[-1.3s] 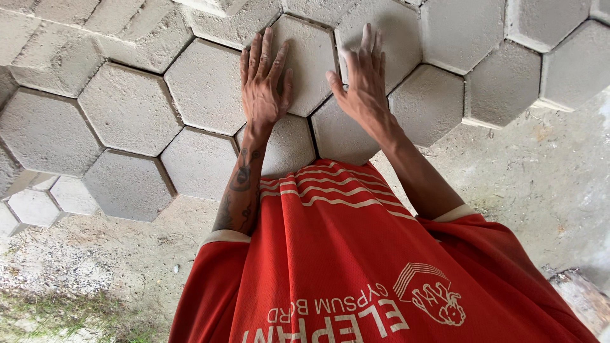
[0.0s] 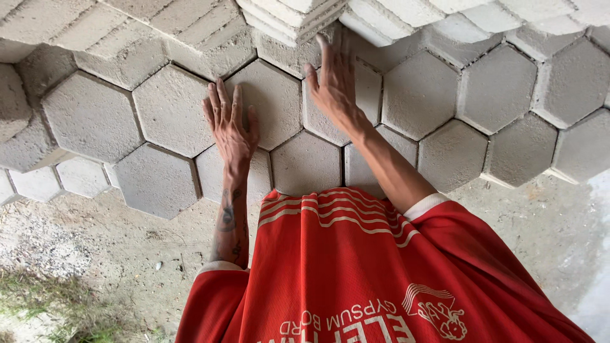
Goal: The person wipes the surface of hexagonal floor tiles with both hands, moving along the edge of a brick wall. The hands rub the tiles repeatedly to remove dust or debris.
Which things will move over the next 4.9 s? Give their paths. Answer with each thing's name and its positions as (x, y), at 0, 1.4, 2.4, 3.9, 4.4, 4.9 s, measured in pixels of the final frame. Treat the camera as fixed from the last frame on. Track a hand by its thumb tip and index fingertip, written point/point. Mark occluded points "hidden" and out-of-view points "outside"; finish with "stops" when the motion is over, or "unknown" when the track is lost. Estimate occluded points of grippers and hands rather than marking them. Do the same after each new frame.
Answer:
left hand: (251, 111)/(238, 88) (244, 127)/(237, 104) (208, 162)/(205, 131) (146, 92)/(148, 71) (142, 88)/(145, 70) (138, 90)/(143, 69)
right hand: (312, 66)/(320, 38) (297, 152)/(317, 120) (253, 149)/(298, 125) (218, 57)/(263, 42) (218, 59)/(237, 30) (235, 66)/(233, 53)

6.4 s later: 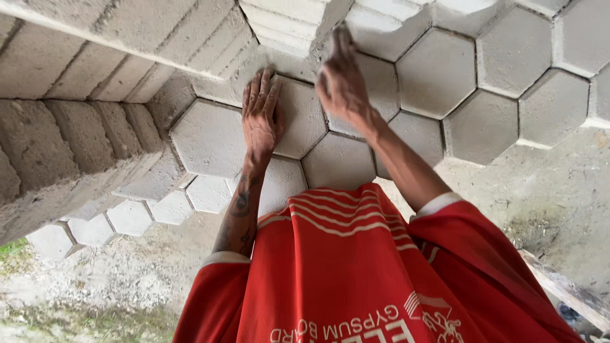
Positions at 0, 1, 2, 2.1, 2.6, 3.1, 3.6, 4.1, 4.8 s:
left hand: (274, 106)/(280, 82) (279, 101)/(285, 81) (279, 99)/(283, 80) (278, 100)/(284, 81) (279, 102)/(284, 81) (281, 100)/(286, 81) (280, 99)/(283, 79) (278, 101)/(282, 80) (256, 156)/(244, 134)
right hand: (321, 77)/(324, 80) (322, 76)/(336, 41) (328, 73)/(346, 45) (336, 58)/(352, 28) (318, 83)/(328, 94) (342, 69)/(354, 41) (337, 57)/(348, 32) (323, 67)/(323, 48) (301, 121)/(303, 91)

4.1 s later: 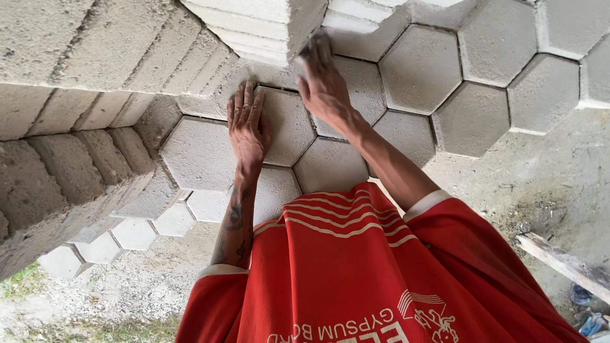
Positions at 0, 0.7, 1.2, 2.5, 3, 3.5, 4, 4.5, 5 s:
left hand: (260, 114)/(263, 94) (243, 171)/(230, 149) (232, 167)/(226, 151) (190, 162)/(183, 143) (172, 161)/(165, 145) (171, 167)/(164, 149) (162, 207)/(144, 199) (190, 203)/(167, 190) (185, 204)/(163, 190)
right hand: (303, 76)/(300, 57) (288, 130)/(286, 101) (286, 130)/(285, 99) (214, 103)/(235, 74) (241, 101)/(222, 84) (217, 128)/(207, 134) (200, 146)/(190, 142) (141, 146)/(149, 135) (133, 157)/(136, 117)

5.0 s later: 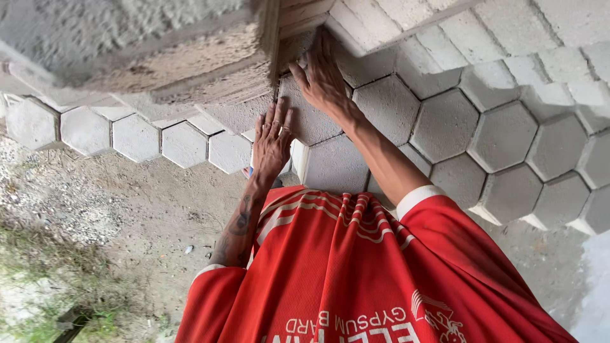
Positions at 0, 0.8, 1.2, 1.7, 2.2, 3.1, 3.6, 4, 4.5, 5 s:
left hand: (294, 137)/(292, 115) (264, 134)/(244, 119) (263, 131)/(245, 117) (266, 131)/(245, 116) (269, 130)/(249, 118) (270, 134)/(248, 120) (302, 141)/(302, 124) (328, 125)/(330, 103) stops
right hand: (293, 71)/(312, 40) (285, 96)/(289, 90) (284, 96)/(285, 74) (275, 112)/(280, 81) (309, 114)/(326, 81) (326, 132)/(329, 103) (342, 163)/(342, 135) (370, 158)/(392, 127) (355, 153)/(376, 120) (366, 180)/(373, 148)

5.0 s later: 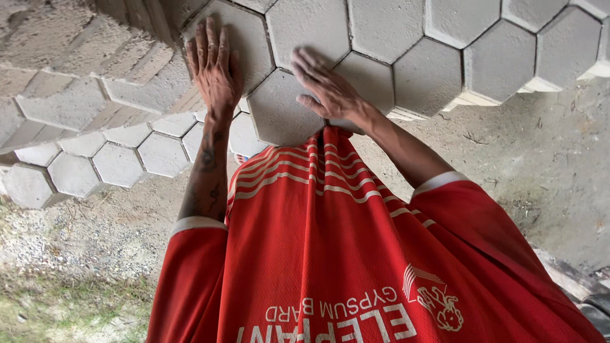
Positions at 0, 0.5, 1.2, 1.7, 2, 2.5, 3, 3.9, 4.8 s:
left hand: (235, 55)/(224, 29) (291, 59)/(277, 32) (296, 61)/(283, 39) (296, 68)/(291, 51) (316, 70)/(303, 51) (358, 77)/(349, 49) (418, 51)/(406, 28) (571, 53)/(577, 27) outside
right hand: (300, 102)/(293, 65) (343, 60)/(356, 50) (342, 81)/(358, 46) (319, 117)/(332, 85) (342, 118)/(344, 104) (404, 89)/(431, 63) (481, 112)/(511, 86) (592, 84)/outside outside

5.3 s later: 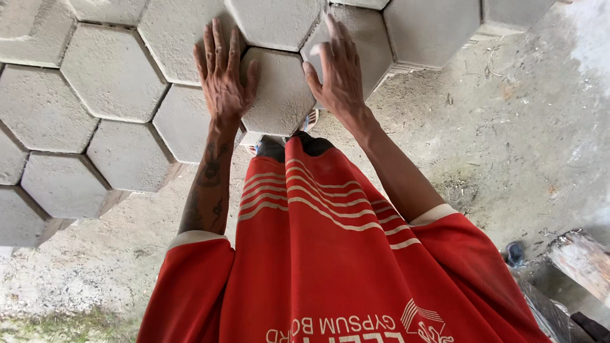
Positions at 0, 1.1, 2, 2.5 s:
left hand: (256, 64)/(235, 33) (324, 65)/(308, 24) outside outside
right hand: (306, 66)/(317, 59) (383, 66)/(393, 42) (487, 38)/outside outside

